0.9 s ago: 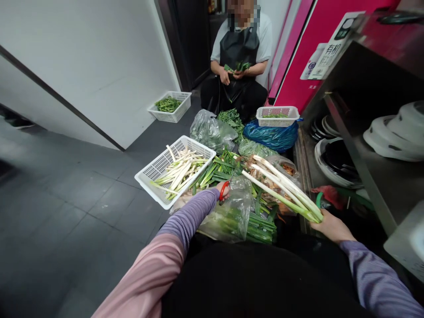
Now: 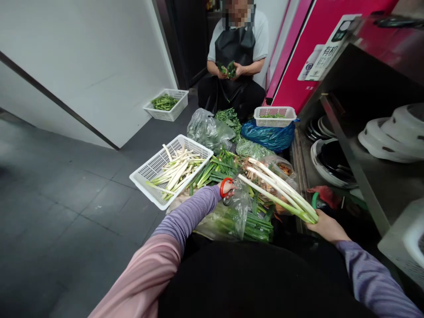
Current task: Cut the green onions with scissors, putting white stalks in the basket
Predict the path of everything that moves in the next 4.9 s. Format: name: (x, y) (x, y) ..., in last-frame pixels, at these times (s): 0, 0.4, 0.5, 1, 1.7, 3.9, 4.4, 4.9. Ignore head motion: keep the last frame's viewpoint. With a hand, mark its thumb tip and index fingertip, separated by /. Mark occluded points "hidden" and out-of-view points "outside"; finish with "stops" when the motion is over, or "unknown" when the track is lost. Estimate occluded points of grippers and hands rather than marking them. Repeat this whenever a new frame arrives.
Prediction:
red-handled scissors: (229, 187) (232, 192) (232, 191) (227, 191) (230, 188) (203, 188) (206, 201) (247, 202)
bunch of green onions: (286, 193) (288, 195) (286, 196) (288, 195) (287, 196) (216, 178) (225, 195) (262, 206)
left hand: (235, 188)/(238, 189) (233, 202)/(238, 200) (234, 199)/(239, 196) (227, 199)/(231, 196) (235, 192)/(238, 191) (220, 179)/(215, 169) (227, 201)/(228, 180) (283, 222)/(258, 184)
right hand: (305, 221)/(308, 215) (306, 220)/(310, 216) (306, 221)/(310, 215) (311, 216)/(317, 212) (312, 214)/(315, 208) (236, 214)/(240, 203) (228, 242)/(236, 225) unknown

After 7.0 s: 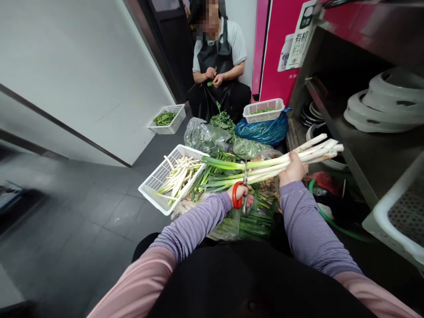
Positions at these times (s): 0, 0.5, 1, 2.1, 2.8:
red-handled scissors: (243, 190) (232, 198) (238, 198) (231, 205) (237, 196)
bunch of green onions: (278, 165) (293, 161) (283, 157) (304, 161) (297, 162)
left hand: (249, 197)/(252, 190) (235, 205)/(242, 200) (242, 202)/(246, 199) (229, 211)/(241, 211) (241, 195)/(245, 199)
right hand: (291, 152)/(298, 155) (307, 150)/(312, 148) (291, 148)/(295, 146) (315, 156)/(318, 149) (319, 156)/(321, 149)

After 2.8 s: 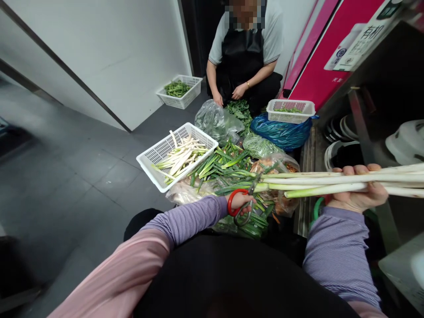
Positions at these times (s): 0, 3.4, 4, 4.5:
red-handled scissors: (246, 196) (170, 185) (195, 186) (203, 184)
bunch of green onions: (335, 181) (190, 159) (182, 160) (182, 160)
left hand: (252, 197)/(255, 201) (174, 185)/(178, 180) (203, 185)/(203, 182) (212, 180)/(209, 182)
right hand: (372, 184)/(372, 176) (188, 144)/(190, 146) (233, 207)/(236, 196) (240, 199)/(245, 193)

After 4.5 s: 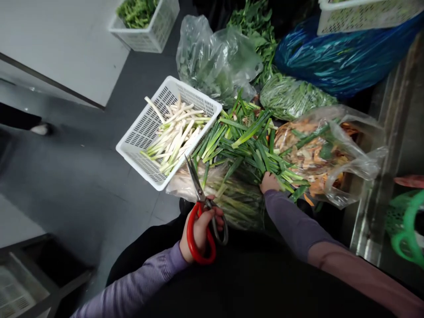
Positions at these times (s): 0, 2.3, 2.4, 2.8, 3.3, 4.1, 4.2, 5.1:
red-handled scissors: (202, 210) (179, 223) (175, 228) (172, 237) (176, 240) (180, 244) (188, 244) (225, 227)
bunch of long leafy green onions: hidden (235, 205) (242, 204) outside hidden outside outside hidden
left hand: (218, 207)/(213, 194) (192, 228)/(193, 211) (186, 230)/(187, 213) (185, 247)/(184, 229) unknown
right hand: (260, 184)/(265, 176) (240, 216)/(241, 199) (254, 218)/(250, 198) (418, 283)/(375, 235) unknown

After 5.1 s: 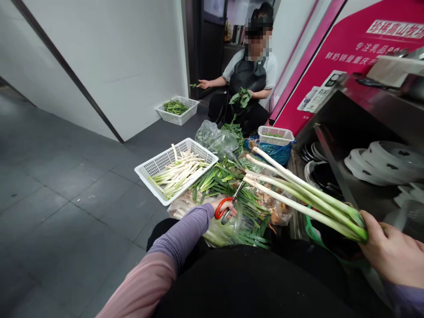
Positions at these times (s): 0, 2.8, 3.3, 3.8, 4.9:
red-handled scissors: (229, 203) (221, 196) (211, 200) (252, 219) (239, 191)
bunch of long leafy green onions: (335, 215) (321, 229) (325, 223) (295, 213) (247, 183)
left hand: (232, 210)/(237, 203) (226, 202)/(230, 201) (222, 195)/(219, 191) (270, 210)/(275, 225) (256, 181)/(251, 180)
right hand: (366, 230)/(367, 207) (356, 237)/(340, 217) (355, 223)/(328, 209) (306, 205)/(285, 200) (242, 213)/(239, 196)

